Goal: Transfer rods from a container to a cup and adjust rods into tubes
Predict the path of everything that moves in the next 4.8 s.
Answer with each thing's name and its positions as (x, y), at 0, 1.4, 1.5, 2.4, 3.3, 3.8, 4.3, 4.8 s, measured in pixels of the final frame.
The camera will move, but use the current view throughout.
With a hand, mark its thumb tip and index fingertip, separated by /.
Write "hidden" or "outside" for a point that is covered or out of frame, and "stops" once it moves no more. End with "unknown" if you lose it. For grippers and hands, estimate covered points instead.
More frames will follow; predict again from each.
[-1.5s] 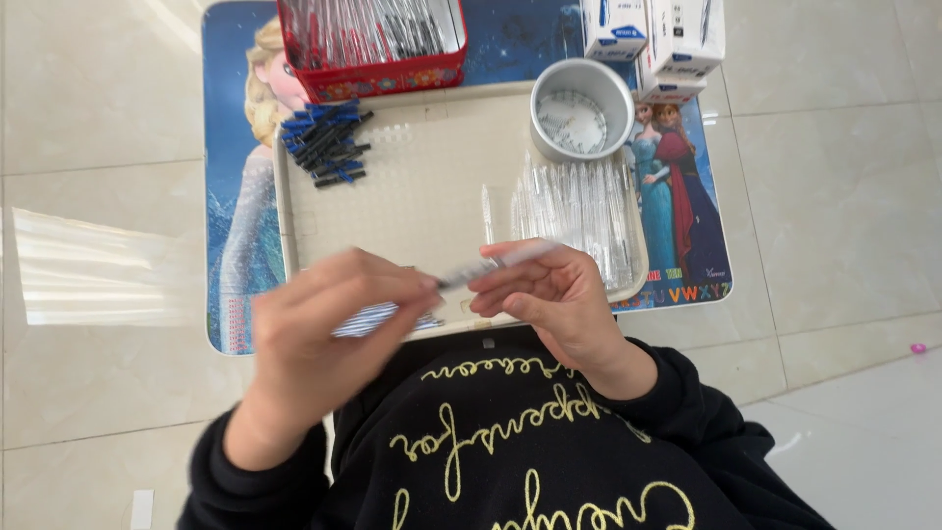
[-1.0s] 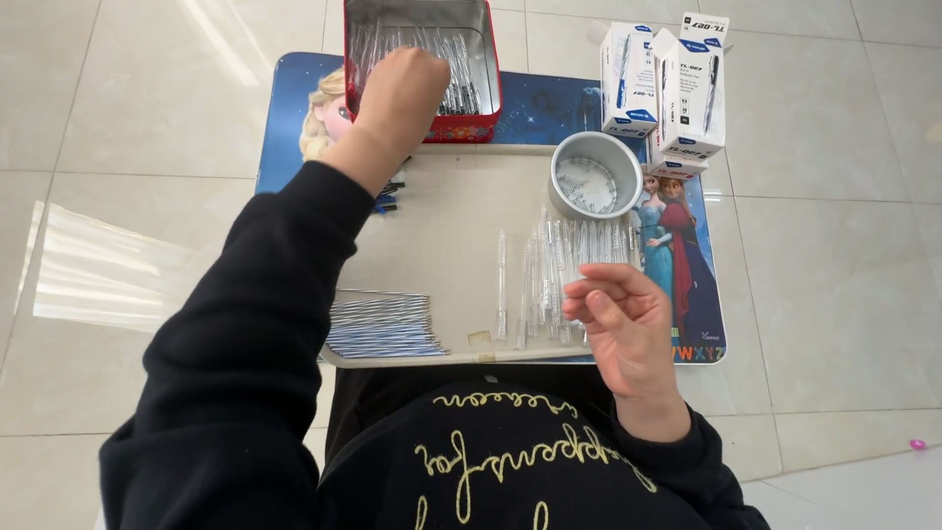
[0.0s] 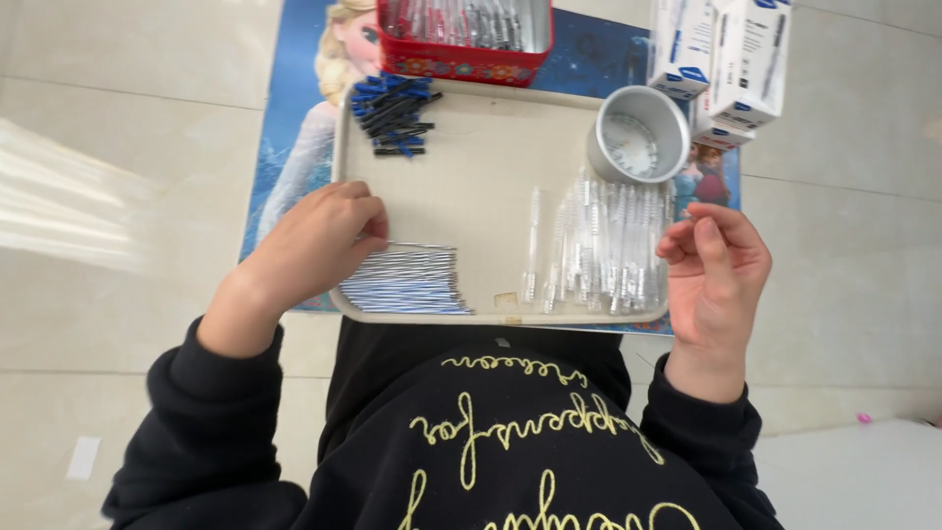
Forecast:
thin ink refill rod: (409, 246) (462, 246) (469, 247) (533, 297) (551, 284) (547, 263) (550, 267) (564, 273)
clear pen barrel tube: hidden hidden hidden hidden hidden hidden (609, 201) (647, 196)
left hand: (381, 245)/(372, 240) (418, 253)/(422, 260) (424, 254)/(428, 258) (527, 310)/(533, 297) (523, 316)/(529, 320) (519, 304)/(527, 308) (520, 308)/(528, 312) (531, 307)/(535, 311)
right hand: (701, 222)/(695, 210) (631, 117)/(628, 113) (625, 115)/(627, 113) (619, 246)/(613, 233) (585, 256)/(582, 243) (518, 240)/(555, 251) (607, 203)/(594, 190) (644, 208)/(630, 203)

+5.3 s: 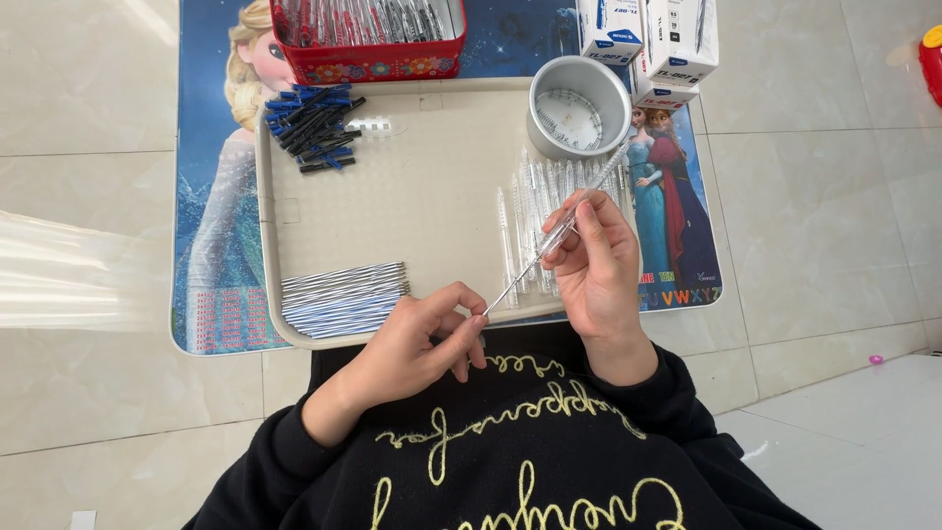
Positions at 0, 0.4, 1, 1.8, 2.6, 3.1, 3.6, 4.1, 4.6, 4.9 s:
thin ink refill rod: (509, 287) (509, 287) (430, 316) hidden hidden hidden hidden hidden hidden hidden
clear pen barrel tube: (583, 200) (594, 206) (509, 264) (496, 241) (498, 234) (497, 232) (494, 240) (489, 251) (496, 251) (498, 246)
black pen plunger: hidden hidden hidden hidden hidden (406, 253) (413, 262) (435, 267) (449, 266) (453, 265)
left hand: (480, 327)/(486, 330) (478, 326)/(487, 330) (459, 304)/(453, 271) (325, 160)/(314, 149) (310, 156)/(303, 156) (376, 262)/(387, 256) (381, 265)/(390, 265) (415, 274)/(421, 265) (422, 279)/(424, 274) (429, 279)/(436, 281)
right hand: (584, 206)/(572, 207) (589, 214)/(581, 214) (513, 259)/(496, 259) (490, 247)/(480, 237) (491, 240)/(482, 229) (491, 238)/(483, 227) (478, 252)/(472, 239) (473, 263)/(465, 248) stops

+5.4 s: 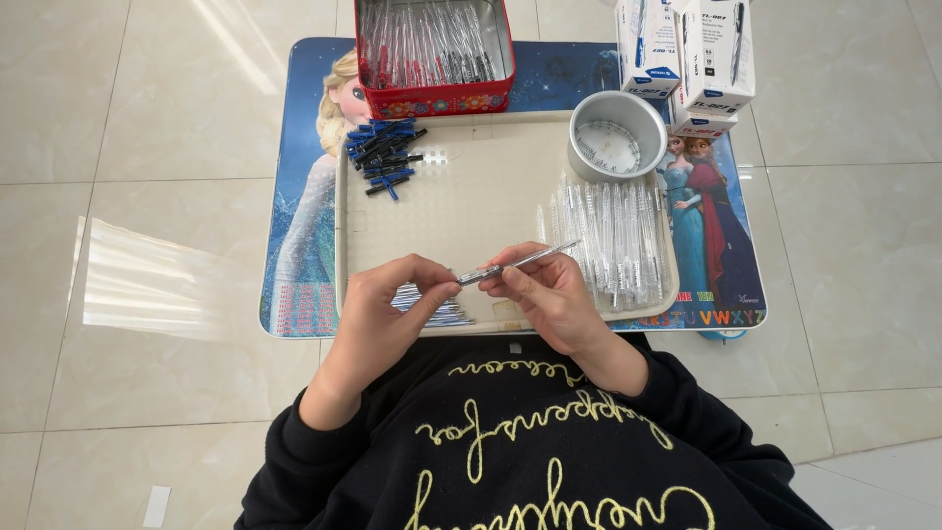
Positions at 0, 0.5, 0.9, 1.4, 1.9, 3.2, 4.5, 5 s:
thin ink refill rod: hidden hidden hidden hidden (400, 288) (382, 271) (505, 310) (499, 311)
left hand: (455, 287)/(456, 280) (444, 92)/(429, 106) (445, 64)/(442, 78) (370, 262)/(376, 246) (380, 291)/(374, 289) (358, 281)/(358, 287) (464, 340)/(480, 339) (466, 339)/(477, 338)
right hand: (503, 272)/(493, 263) (509, 268)/(498, 256) (505, 269)/(496, 260) (503, 269)/(494, 262) (504, 276)/(494, 270) (583, 145)/(589, 141) (539, 272)/(530, 279) (528, 286)/(522, 284)

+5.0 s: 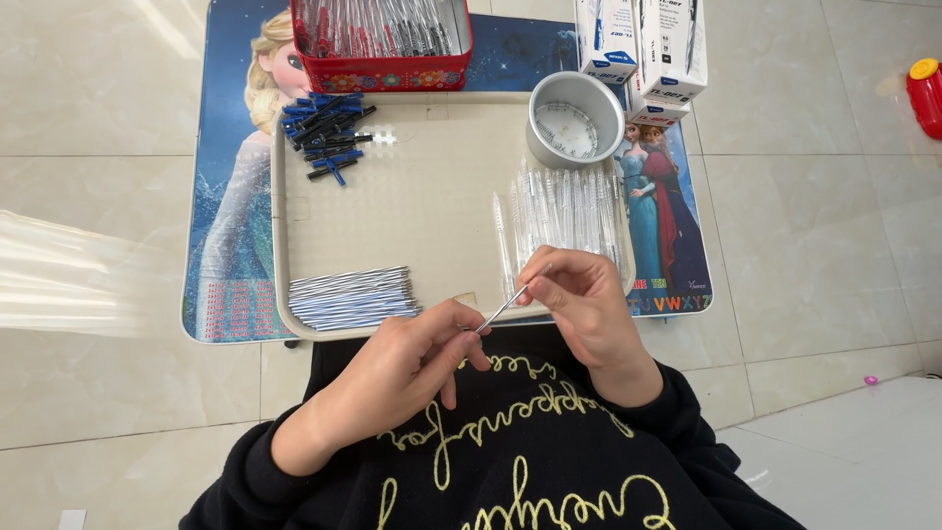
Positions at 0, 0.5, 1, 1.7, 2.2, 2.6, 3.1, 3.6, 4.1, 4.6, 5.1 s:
thin ink refill rod: (500, 311) (477, 293) (474, 298) (474, 302) (473, 303) (470, 309) (474, 305) (472, 303) (474, 304) (460, 285) hidden
clear pen barrel tube: (502, 246) (502, 246) (507, 249) (575, 231) (563, 262) (569, 246) (578, 244) (581, 240) (581, 244) (541, 271) (573, 256)
left hand: (469, 342)/(479, 341) (455, 334)/(457, 333) (449, 338)/(451, 334) (452, 316)/(465, 311) (458, 314)/(469, 310) (461, 314)/(471, 311) (460, 314)/(470, 311) (452, 314)/(465, 310) (457, 314)/(469, 310) (438, 287)/(453, 285) (349, 236)/(348, 220)
right hand: (530, 285)/(523, 282) (495, 261)/(520, 260) (523, 227)/(521, 237) (576, 224)/(564, 228) (514, 288)/(498, 272) (510, 281)/(499, 278) (580, 229)/(542, 215) (597, 225)/(560, 214) (599, 227)/(562, 221) (522, 281)/(508, 266) (597, 255)/(586, 244)

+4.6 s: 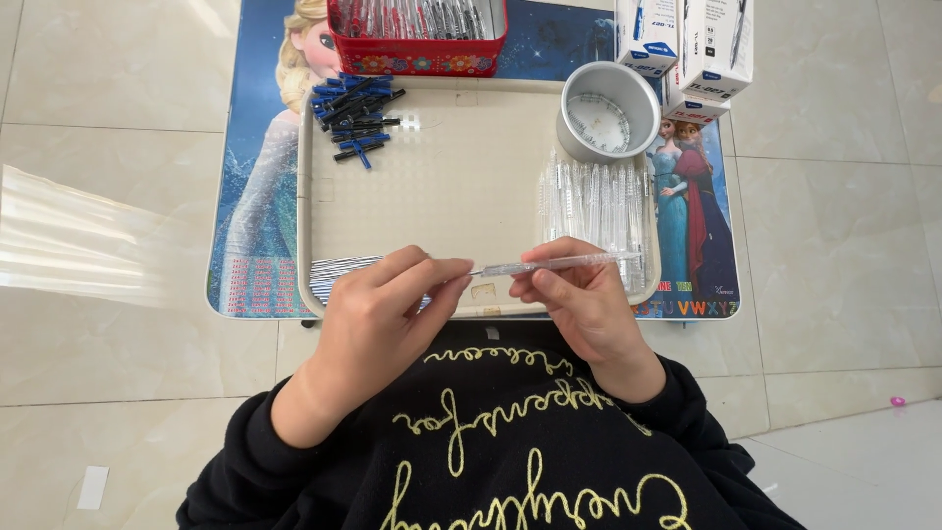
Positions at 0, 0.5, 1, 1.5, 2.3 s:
clear pen barrel tube: (559, 264) (612, 246) (577, 255) (574, 252) (570, 268)
left hand: (451, 275)/(466, 273) (364, 217)/(364, 201) (341, 167)/(335, 153) (332, 168)/(345, 151) (458, 278)/(466, 284)
right hand: (537, 275)/(524, 258) (618, 252)/(607, 239) (566, 261)/(557, 251) (561, 258)/(554, 249) (544, 277)/(544, 270)

